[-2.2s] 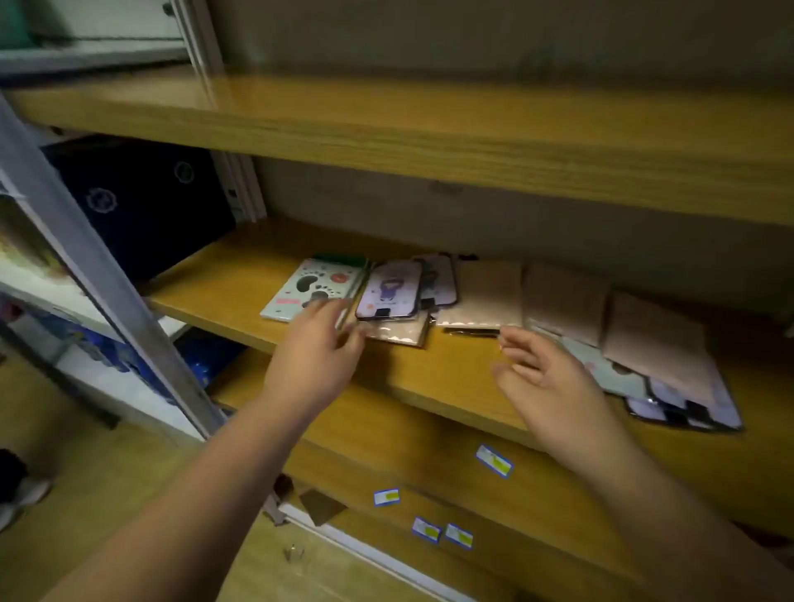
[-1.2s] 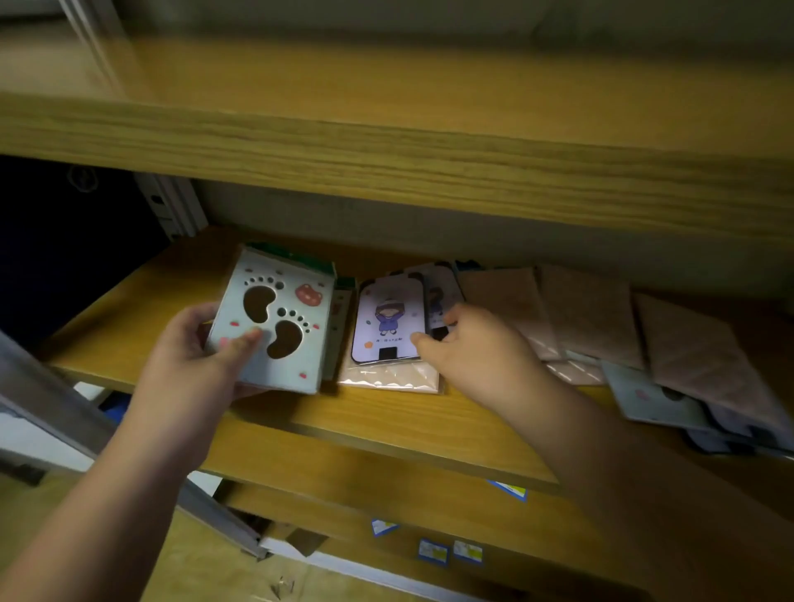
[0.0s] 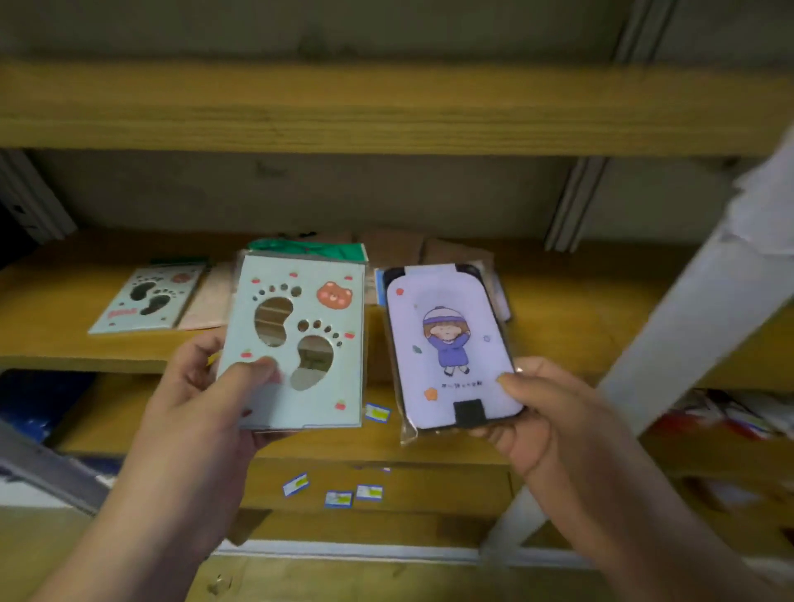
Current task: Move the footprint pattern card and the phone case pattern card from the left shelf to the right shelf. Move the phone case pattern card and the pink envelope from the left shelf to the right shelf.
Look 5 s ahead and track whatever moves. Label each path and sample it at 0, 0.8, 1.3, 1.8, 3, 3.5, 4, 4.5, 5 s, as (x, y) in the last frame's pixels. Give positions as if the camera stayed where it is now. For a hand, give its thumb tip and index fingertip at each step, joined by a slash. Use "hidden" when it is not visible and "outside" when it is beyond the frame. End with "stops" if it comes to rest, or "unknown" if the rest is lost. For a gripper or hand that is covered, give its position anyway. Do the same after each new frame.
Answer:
mint footprint pattern card: (298, 338) outside outside outside outside stops
purple phone case pattern card: (449, 345) outside outside outside outside stops
left hand: (273, 366)/(258, 338) outside outside outside outside outside outside (773, 597)/(678, 498) (531, 465)/(449, 393)
right hand: (486, 387)/(478, 377) outside outside outside outside outside outside outside/(788, 445) (580, 415)/(548, 345)

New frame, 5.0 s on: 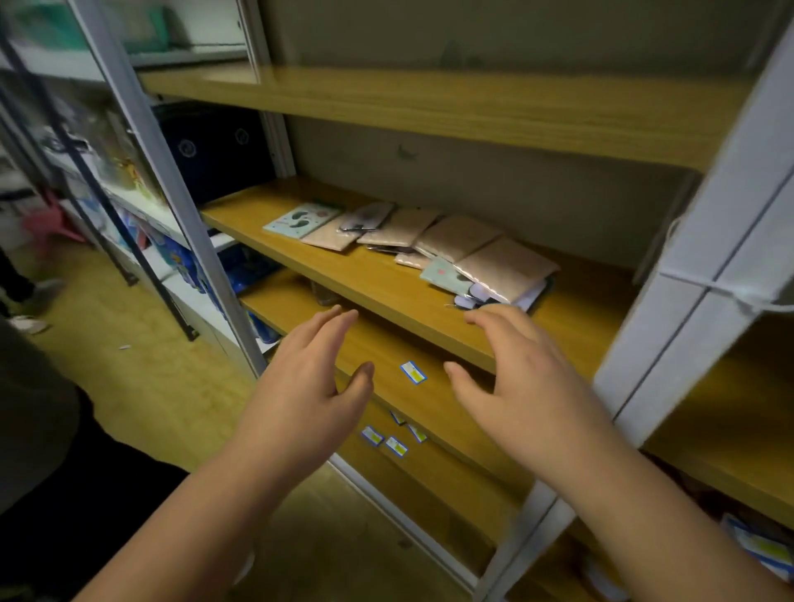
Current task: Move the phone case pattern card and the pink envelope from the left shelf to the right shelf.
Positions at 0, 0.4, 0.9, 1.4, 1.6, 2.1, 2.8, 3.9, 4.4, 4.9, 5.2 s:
purple phone case pattern card: (366, 217) (366, 217) (366, 217) (377, 214) (368, 212) (324, 224) (320, 224) (486, 457) outside outside outside
pink quilted envelope: (399, 227) (399, 227) (399, 227) (399, 227) (399, 227) (395, 224) (431, 239) (697, 574) outside hidden hidden
left hand: (376, 362)/(356, 296) (348, 284)/(335, 249) (357, 214)/(347, 211) (383, 223)/(371, 206) (370, 213)/(363, 195) (316, 223)/(314, 194) (312, 226)/(318, 219) (453, 476)/(478, 434) outside outside outside
right hand: (444, 360)/(455, 303) (425, 304)/(437, 266) (383, 257)/(399, 235) (382, 257)/(404, 239) (390, 255)/(413, 240) (394, 232)/(399, 243) (431, 247)/(439, 256) outside unknown

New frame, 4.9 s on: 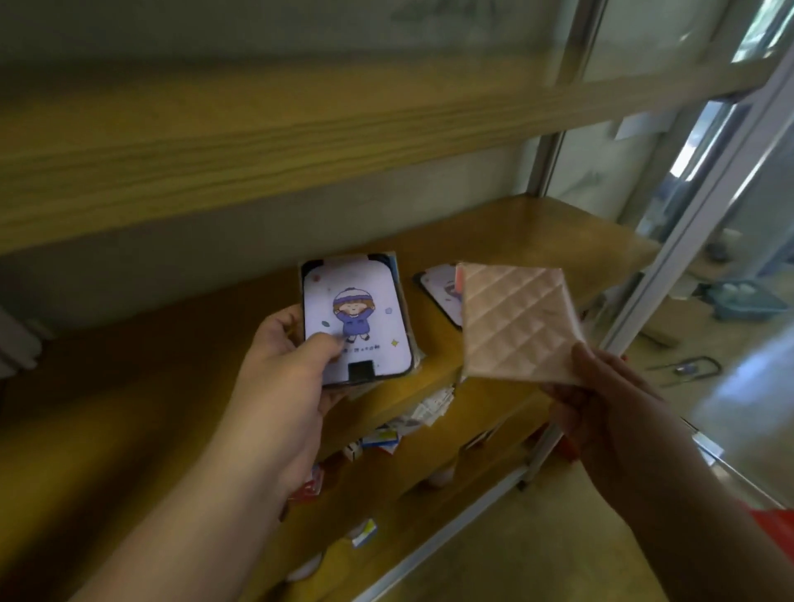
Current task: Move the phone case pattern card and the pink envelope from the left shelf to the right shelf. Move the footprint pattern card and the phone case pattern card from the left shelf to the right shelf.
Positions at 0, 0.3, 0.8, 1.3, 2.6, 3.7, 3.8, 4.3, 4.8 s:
purple phone case pattern card: (356, 318) (416, 311) (454, 290) (483, 279) (461, 285) stops
pink quilted envelope: (520, 323) (547, 285) (584, 253) (592, 238) (620, 233) hidden hidden hidden hidden
left hand: (341, 335)/(324, 303) (414, 311)/(402, 287) (462, 291)/(460, 262) (502, 273)/(529, 241) (431, 373)/(374, 329) unknown
right hand: (578, 352)/(548, 350) (594, 301)/(573, 306) (623, 264)/(595, 271) (616, 239)/(603, 244) (506, 306)/(483, 288) unknown

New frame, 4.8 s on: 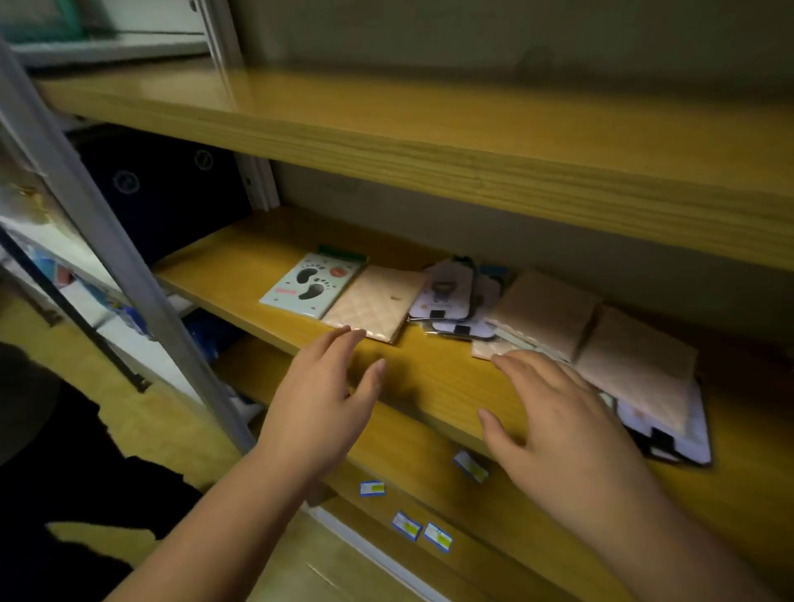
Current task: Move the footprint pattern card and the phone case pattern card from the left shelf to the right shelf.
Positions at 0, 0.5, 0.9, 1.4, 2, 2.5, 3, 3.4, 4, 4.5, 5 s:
mint footprint pattern card: (314, 283) (316, 276) (315, 287) (306, 287) (355, 292) (404, 315) (504, 413) outside outside outside outside
purple phone case pattern card: (443, 289) (443, 289) (443, 289) (446, 292) (454, 297) (560, 337) (683, 468) outside hidden hidden hidden
left hand: (383, 360)/(364, 320) (323, 293)/(287, 265) (311, 294)/(284, 256) (291, 284)/(284, 265) (336, 295)/(329, 273) (381, 320)/(380, 299) (484, 434)/(475, 391) outside unknown
right hand: (483, 413)/(494, 364) (390, 363)/(412, 322) (388, 363)/(413, 318) (425, 315)/(453, 302) (444, 294)/(448, 289) (564, 348)/(549, 355) (752, 551)/(731, 521) unknown

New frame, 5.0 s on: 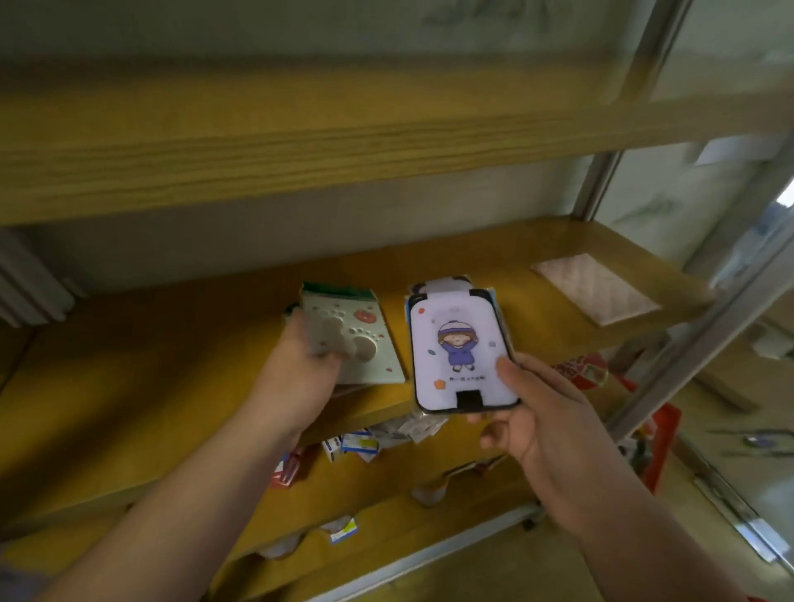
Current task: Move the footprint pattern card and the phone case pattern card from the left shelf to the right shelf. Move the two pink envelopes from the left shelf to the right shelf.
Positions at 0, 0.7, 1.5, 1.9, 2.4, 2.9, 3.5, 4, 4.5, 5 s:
purple phone case pattern card: (459, 350) (480, 293) (461, 306) stops
left hand: (345, 346)/(335, 305) (369, 370)/(370, 334) (409, 360)/(393, 321) (310, 421)/(268, 365) outside unknown
right hand: (494, 368)/(471, 360) (508, 294)/(508, 277) (508, 313)/(488, 280) (409, 360)/(388, 316) (59, 573)/(62, 476) unknown

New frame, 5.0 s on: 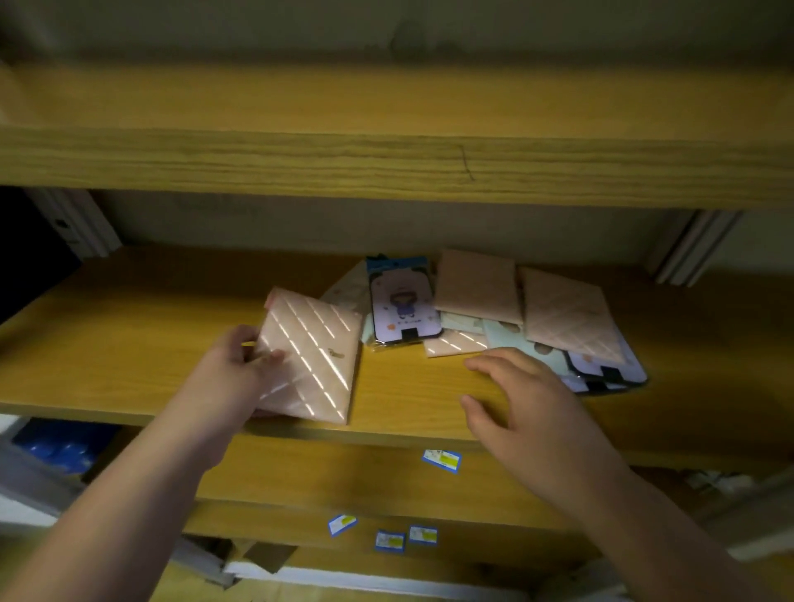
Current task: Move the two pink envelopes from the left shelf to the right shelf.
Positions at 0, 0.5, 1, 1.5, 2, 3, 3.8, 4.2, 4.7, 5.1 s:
pink quilted envelope: (308, 355) (398, 349) (437, 342) (470, 352) (572, 406) outside outside outside outside outside
pink quilted envelope: (569, 314) (567, 313) (575, 312) (597, 326) (743, 391) outside outside outside outside outside
left hand: (289, 348)/(281, 338) (365, 342)/(364, 326) (407, 335)/(407, 322) (438, 348)/(438, 334) (543, 404)/(534, 375) outside outside outside outside outside
right hand: (461, 395)/(457, 353) (572, 354)/(609, 340) (574, 329)/(611, 350) (632, 339)/(639, 341) outside unknown

